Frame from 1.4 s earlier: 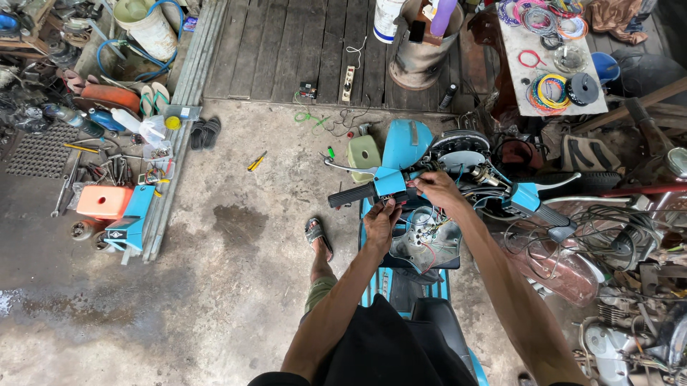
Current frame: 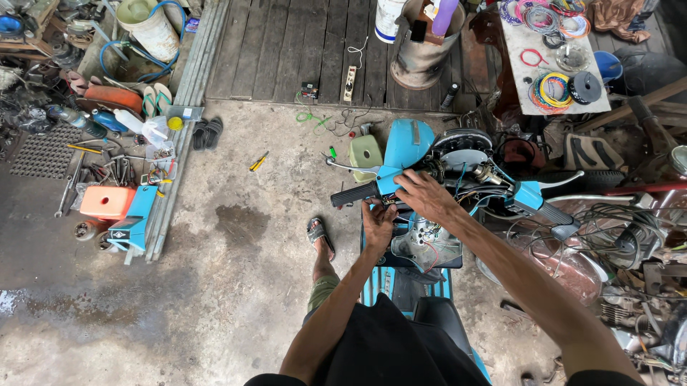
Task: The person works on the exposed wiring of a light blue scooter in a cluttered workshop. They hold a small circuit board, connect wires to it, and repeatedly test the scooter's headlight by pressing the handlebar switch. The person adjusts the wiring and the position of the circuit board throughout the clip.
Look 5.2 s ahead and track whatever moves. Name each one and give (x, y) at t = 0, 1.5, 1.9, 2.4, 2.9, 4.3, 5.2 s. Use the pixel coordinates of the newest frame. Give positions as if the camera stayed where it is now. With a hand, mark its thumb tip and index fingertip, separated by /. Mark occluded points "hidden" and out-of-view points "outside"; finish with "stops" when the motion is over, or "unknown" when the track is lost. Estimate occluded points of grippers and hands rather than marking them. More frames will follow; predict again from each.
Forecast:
right hand: (406, 192)/(406, 195) (406, 200)/(405, 195) (403, 199)/(403, 196) (402, 199)/(406, 196) (403, 200)/(405, 169) (411, 187)/(416, 185) (437, 206)/(441, 203)

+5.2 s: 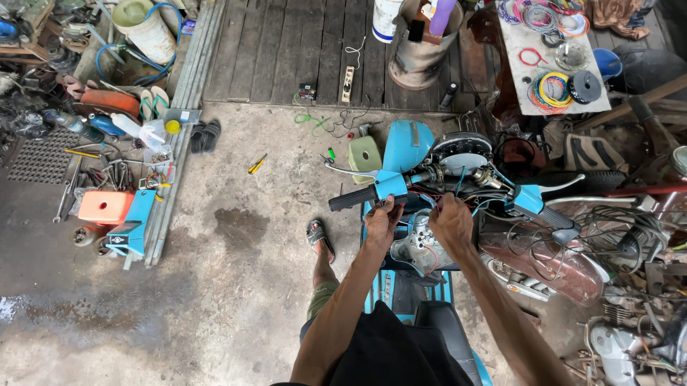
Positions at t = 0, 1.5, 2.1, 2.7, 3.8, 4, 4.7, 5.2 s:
right hand: (437, 212)/(441, 208) (440, 209)/(446, 206) (429, 199)/(427, 182) (413, 192)/(418, 191) (402, 206)/(398, 174) (404, 205)/(398, 175) (402, 209)/(403, 175) (409, 201)/(407, 172)

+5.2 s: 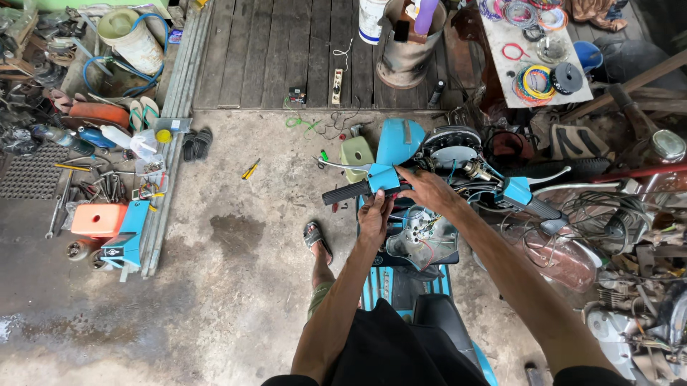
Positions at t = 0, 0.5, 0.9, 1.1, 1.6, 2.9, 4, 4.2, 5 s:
left hand: (381, 191)/(380, 200) (381, 191)/(381, 193) (388, 205)/(372, 200) (381, 205)/(364, 175) (380, 204)/(368, 176) (392, 201)/(373, 196) (389, 205)/(373, 200) (389, 203)/(373, 200) (389, 194)/(372, 195)
right hand: (400, 195)/(397, 168) (400, 194)/(397, 165) (401, 195)/(397, 168) (400, 196)/(397, 168) (401, 196)/(398, 168) (410, 196)/(399, 168) (393, 191)/(399, 193) stops

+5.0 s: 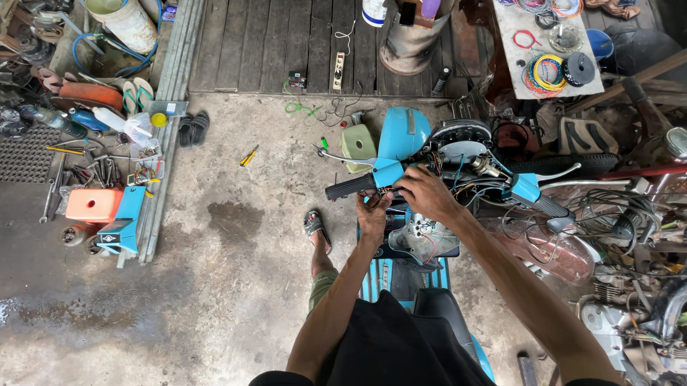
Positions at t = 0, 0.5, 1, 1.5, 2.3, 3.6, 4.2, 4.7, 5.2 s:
left hand: (392, 189)/(375, 189) (392, 190)/(374, 189) (389, 192)/(373, 191) (387, 195)/(373, 191) (389, 196)/(371, 193) (388, 190)/(381, 190) (393, 194)/(382, 188) (391, 199)/(374, 193) (399, 205)/(388, 188)
right hand: (399, 191)/(400, 189) (399, 196)/(399, 191) (398, 198)/(397, 188) (399, 197)/(399, 189) (399, 197)/(399, 189) (401, 194)/(399, 189) (403, 199)/(400, 193) (403, 204)/(400, 193) (405, 198)/(404, 191)

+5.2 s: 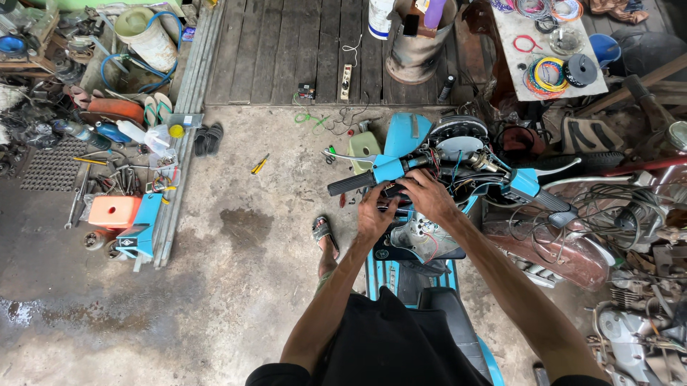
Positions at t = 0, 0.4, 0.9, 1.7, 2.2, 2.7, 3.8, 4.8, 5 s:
bundle of red and blue wires: hidden hidden hidden hidden hidden (410, 174) (419, 173) (425, 181) (423, 181)
left hand: (398, 197)/(387, 181) (396, 197)/(389, 184) (398, 197)/(388, 185) (395, 194)/(393, 191) (393, 191)/(381, 191) stops
right hand: (403, 190)/(402, 184) (402, 192)/(401, 184) (402, 190)/(402, 185) (400, 194)/(396, 183) (399, 190)/(396, 184) (399, 190)/(396, 185) (433, 173)/(426, 167) (442, 194)/(441, 190) (435, 198)/(436, 194)

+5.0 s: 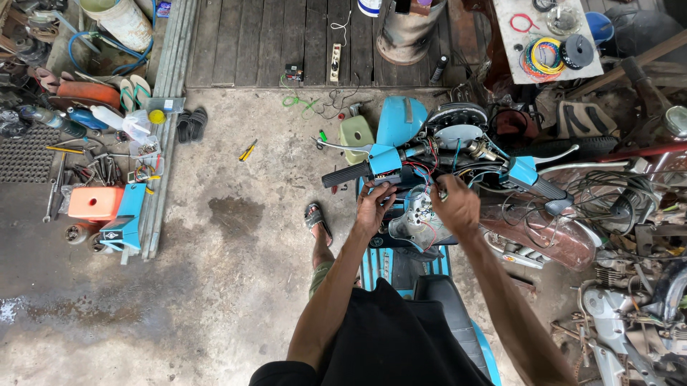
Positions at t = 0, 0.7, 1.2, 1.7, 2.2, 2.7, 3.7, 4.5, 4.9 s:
bundle of red and blue wires: (422, 172) (422, 172) (422, 163) (424, 162) (419, 162) (413, 160) stops
right hand: (434, 189)/(435, 185) (419, 190)/(415, 198) (430, 163)/(432, 158) (425, 163)/(429, 163) (425, 165)/(428, 163) (418, 168)/(415, 155) (408, 159)/(410, 163) stops

